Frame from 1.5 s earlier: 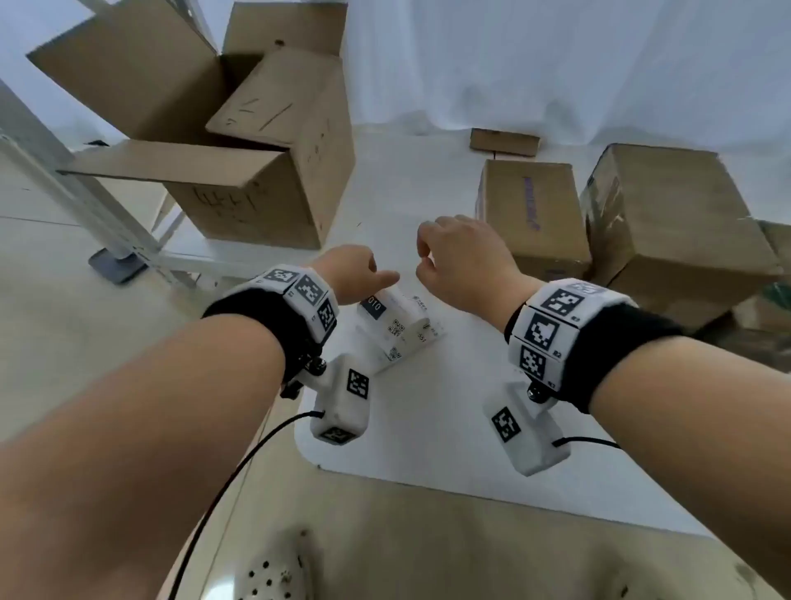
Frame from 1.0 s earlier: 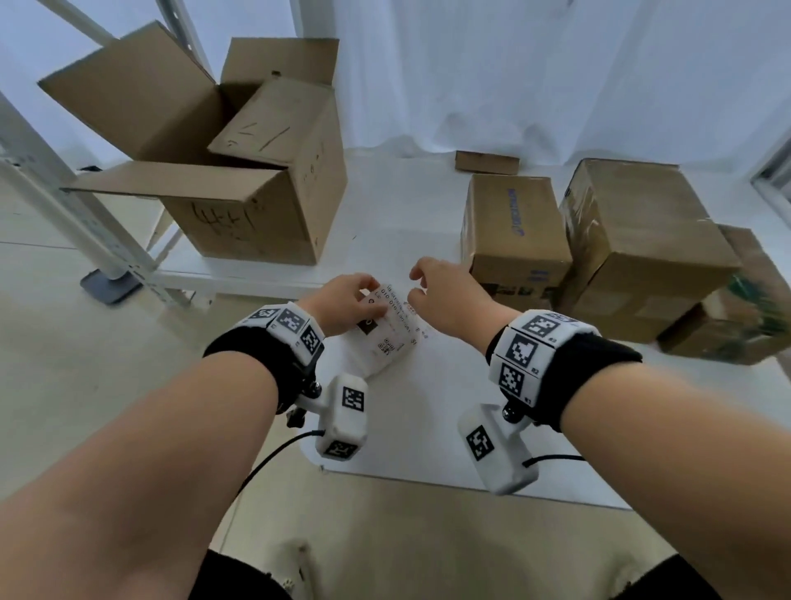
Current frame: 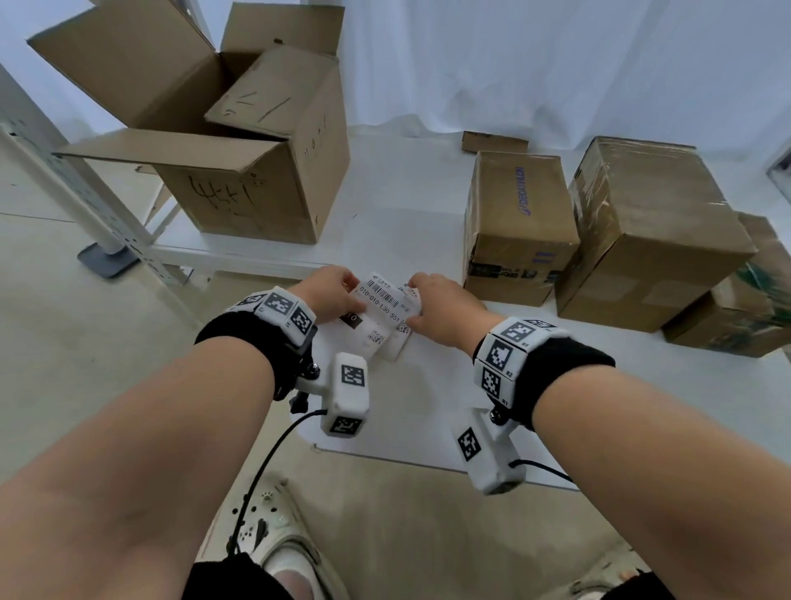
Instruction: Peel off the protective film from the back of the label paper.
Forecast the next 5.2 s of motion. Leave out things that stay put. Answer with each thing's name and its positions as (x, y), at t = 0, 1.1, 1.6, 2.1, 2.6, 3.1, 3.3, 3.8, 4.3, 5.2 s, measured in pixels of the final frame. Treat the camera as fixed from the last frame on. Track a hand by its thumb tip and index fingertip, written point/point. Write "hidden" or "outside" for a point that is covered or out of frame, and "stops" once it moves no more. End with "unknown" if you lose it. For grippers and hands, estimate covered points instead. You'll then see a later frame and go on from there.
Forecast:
white printed shipping label: (387, 301) (552, 231) (554, 251) (528, 229) (479, 227) (472, 228) (471, 228) (470, 227) (470, 216) (487, 186)
left hand: (367, 307)/(363, 294) (513, 196)/(508, 202) (504, 202)/(508, 207) (498, 189)/(499, 196) (503, 178)/(515, 183) (498, 173)/(512, 176) (505, 177)/(513, 183) (502, 178)/(505, 180) (515, 176)/(511, 182) (508, 167)/(500, 175)
right hand: (407, 318)/(411, 287) (545, 199)/(548, 198) (540, 209)/(543, 206) (526, 186)/(535, 182) (521, 186)/(516, 184) (517, 183)/(510, 180) (516, 183)/(511, 183) (515, 179)/(517, 182) (517, 175)/(509, 185) (517, 178)/(509, 178)

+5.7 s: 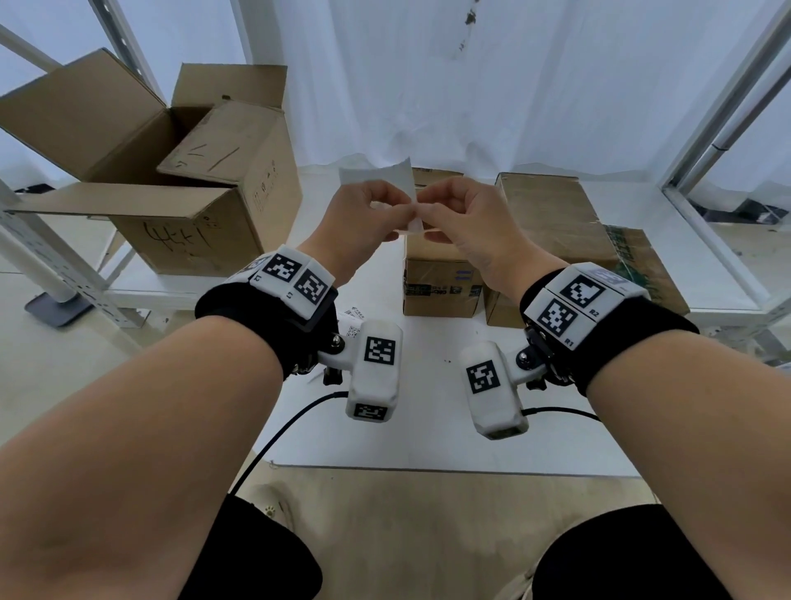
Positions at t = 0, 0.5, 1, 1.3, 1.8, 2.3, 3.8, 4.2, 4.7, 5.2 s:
white printed shipping label: (389, 183) (422, 216) (416, 213) (408, 202) (431, 213) (429, 217) (451, 185) (448, 192) (449, 187) (442, 190)
translucent white backing film: hidden hidden hidden hidden hidden hidden (401, 179) (402, 184) (392, 184) (360, 186)
left hand: (418, 209)/(413, 211) (429, 204)/(417, 209) (423, 209)/(418, 215) (426, 213)/(421, 218) (433, 201)/(428, 206) (420, 203)/(419, 208) (396, 196)/(371, 165) (384, 196)/(387, 186) (380, 172)/(367, 179) (363, 196)/(331, 181)
right hand: (415, 208)/(415, 203) (422, 213)/(423, 216) (422, 216)/(418, 212) (421, 215)/(421, 214) (430, 202)/(428, 210) (431, 204)/(432, 208) (473, 174)/(476, 170) (471, 182)/(464, 173) (486, 175)/(476, 166) (487, 175)/(478, 164)

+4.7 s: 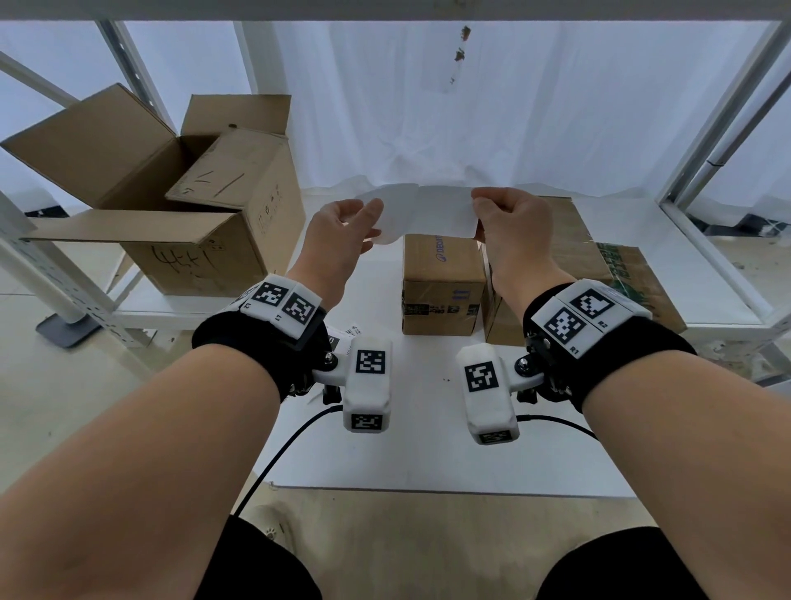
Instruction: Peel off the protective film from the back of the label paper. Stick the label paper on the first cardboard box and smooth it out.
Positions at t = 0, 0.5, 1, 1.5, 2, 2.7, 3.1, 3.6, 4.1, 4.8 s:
white printed shipping label: (442, 212) (436, 214) (426, 220) (438, 217) (411, 210) (420, 223) (434, 215) (504, 210) (493, 236) (505, 255)
translucent white backing film: (387, 210) (357, 212) (362, 223) (305, 231) (336, 280) (346, 307) (346, 307) hidden hidden hidden
small cardboard box with blue lettering: (442, 272) (442, 272) (442, 272) (442, 272) (442, 272) (442, 272) (442, 272) (444, 270) (450, 309) (446, 339)
left hand: (376, 198)/(364, 204) (361, 221)/(330, 207) (339, 216)/(344, 213) (295, 226)/(311, 239) (322, 271)/(324, 267) (326, 295)/(312, 290) (345, 247)/(324, 240) (436, 299)/(434, 244) (443, 335)/(441, 275) (485, 322)/(476, 260)
right hand: (479, 200)/(468, 191) (479, 200)/(470, 190) (468, 202)/(458, 189) (490, 198)/(488, 183) (455, 197)/(450, 184) (459, 210)/(458, 198) (478, 200)/(478, 186) (553, 203)/(556, 185) (547, 216)/(546, 200) (540, 219)/(531, 216)

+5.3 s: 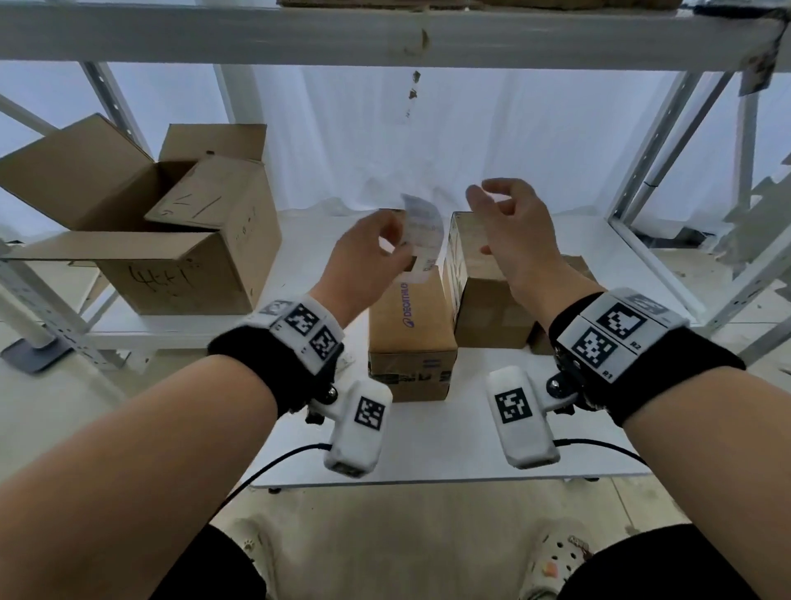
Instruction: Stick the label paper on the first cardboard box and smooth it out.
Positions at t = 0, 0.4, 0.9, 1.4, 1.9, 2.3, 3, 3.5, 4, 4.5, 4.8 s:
white printed shipping label: (421, 234) (405, 258) (408, 278) (424, 264) (412, 286) (410, 285) (403, 301) stops
left hand: (410, 243)/(407, 244) (393, 255)/(388, 250) (397, 271)/(390, 266) (380, 268)/(365, 277) (374, 293)/(355, 274) (388, 268)/(382, 270) (389, 291)/(375, 285) (391, 297)/(375, 287) (392, 302)/(376, 291) (396, 304)/(379, 295) (392, 306)/(378, 300)
right hand: (472, 187)/(481, 185) (425, 244)/(429, 245) (419, 266)/(427, 265) (438, 263)/(437, 261) (430, 277)/(431, 277) (424, 274)/(429, 268) (411, 296)/(426, 286) (404, 297)/(423, 290) (405, 301)/(422, 295) (406, 303)/(427, 290) (412, 304)/(432, 290)

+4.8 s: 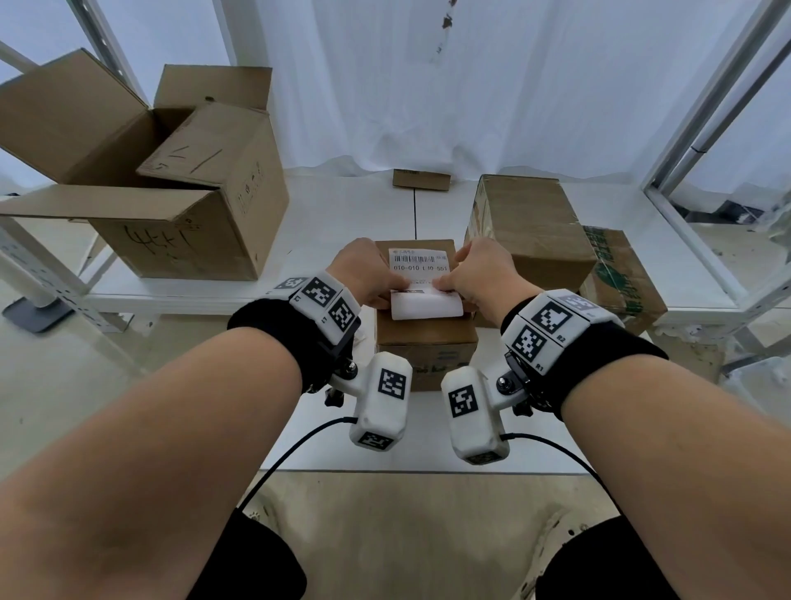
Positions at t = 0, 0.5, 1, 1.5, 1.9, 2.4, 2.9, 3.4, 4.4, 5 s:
white printed shipping label: (423, 283) (421, 289) (425, 287) (428, 286) (429, 289) (430, 291) (427, 277) (427, 293) (435, 294) (435, 294)
left hand: (410, 282)/(395, 275) (408, 280)/(385, 277) (407, 260)/(377, 242) (412, 245)/(389, 222) (423, 283)/(417, 259) (426, 269)/(431, 253) (428, 244)/(409, 224) (408, 285)/(407, 260) (403, 278)/(392, 243) (402, 278)/(391, 245)
right hand: (433, 280)/(455, 265) (433, 280)/(459, 266) (430, 281)/(457, 265) (428, 279)/(457, 268) (426, 278)/(453, 267) (424, 275)/(454, 267) (432, 278)/(453, 270) (436, 283)/(460, 263) (396, 277)/(401, 241) (402, 267)/(409, 242)

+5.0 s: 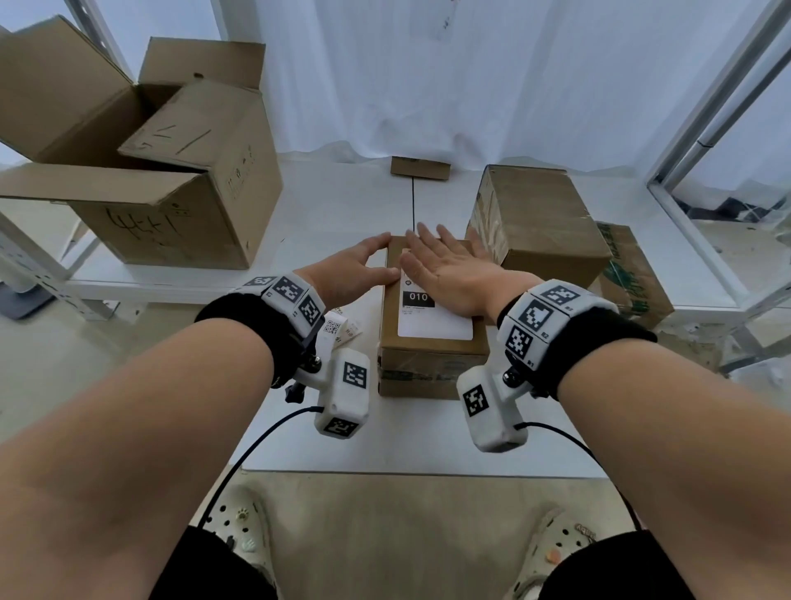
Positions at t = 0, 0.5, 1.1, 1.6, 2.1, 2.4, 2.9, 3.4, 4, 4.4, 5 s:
left hand: (400, 272)/(389, 236) (438, 277)/(406, 237) (394, 250)/(394, 241) (405, 271)/(396, 247) (402, 271)/(397, 248) (402, 272)/(395, 248) (424, 281)/(406, 229) (414, 246)/(405, 236) (441, 262)/(407, 239) (405, 226)/(392, 219) (421, 348)/(419, 251)
right hand: (401, 261)/(409, 233) (427, 251)/(425, 244) (392, 252)/(413, 228) (437, 234)/(431, 221) (413, 250)/(426, 235) (445, 233)/(444, 237) (415, 260)/(445, 228) (441, 232)/(438, 232) (461, 198)/(439, 222) (436, 209)/(444, 210) (441, 366)/(439, 258)

